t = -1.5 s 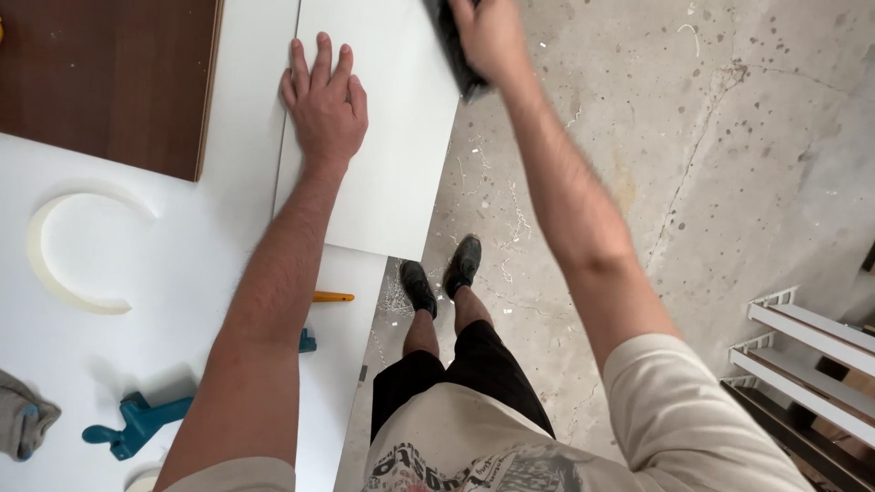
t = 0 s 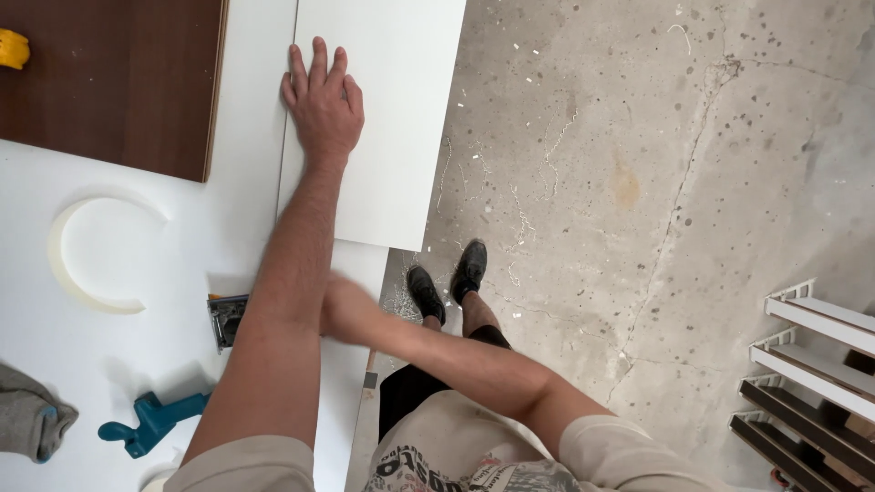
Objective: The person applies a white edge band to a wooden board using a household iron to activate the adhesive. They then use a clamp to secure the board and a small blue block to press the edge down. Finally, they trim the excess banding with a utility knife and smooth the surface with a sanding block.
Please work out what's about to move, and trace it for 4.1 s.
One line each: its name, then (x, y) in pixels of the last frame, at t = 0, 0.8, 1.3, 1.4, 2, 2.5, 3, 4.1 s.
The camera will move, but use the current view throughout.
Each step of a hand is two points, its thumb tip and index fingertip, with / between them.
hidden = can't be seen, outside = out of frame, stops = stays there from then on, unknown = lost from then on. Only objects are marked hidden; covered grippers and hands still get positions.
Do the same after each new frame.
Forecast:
white rectangular board: (370, 112) (370, 112) (370, 112) (370, 112) (368, 120) (272, 11) (158, 2) (345, 98)
left hand: (346, 80)/(341, 54) (354, 85)/(345, 57) (353, 86)/(346, 59) (354, 84)/(347, 57) (429, 168)/(423, 115) (285, 70)/(252, 57) (126, 79)/(143, 99) (391, 119)/(415, 121)
right hand: (357, 268)/(348, 254) outside (408, 226)/(404, 232) (399, 287)/(399, 287) (609, 307)/(594, 317) (572, 205)/(562, 215) (418, 103)/(423, 123) outside

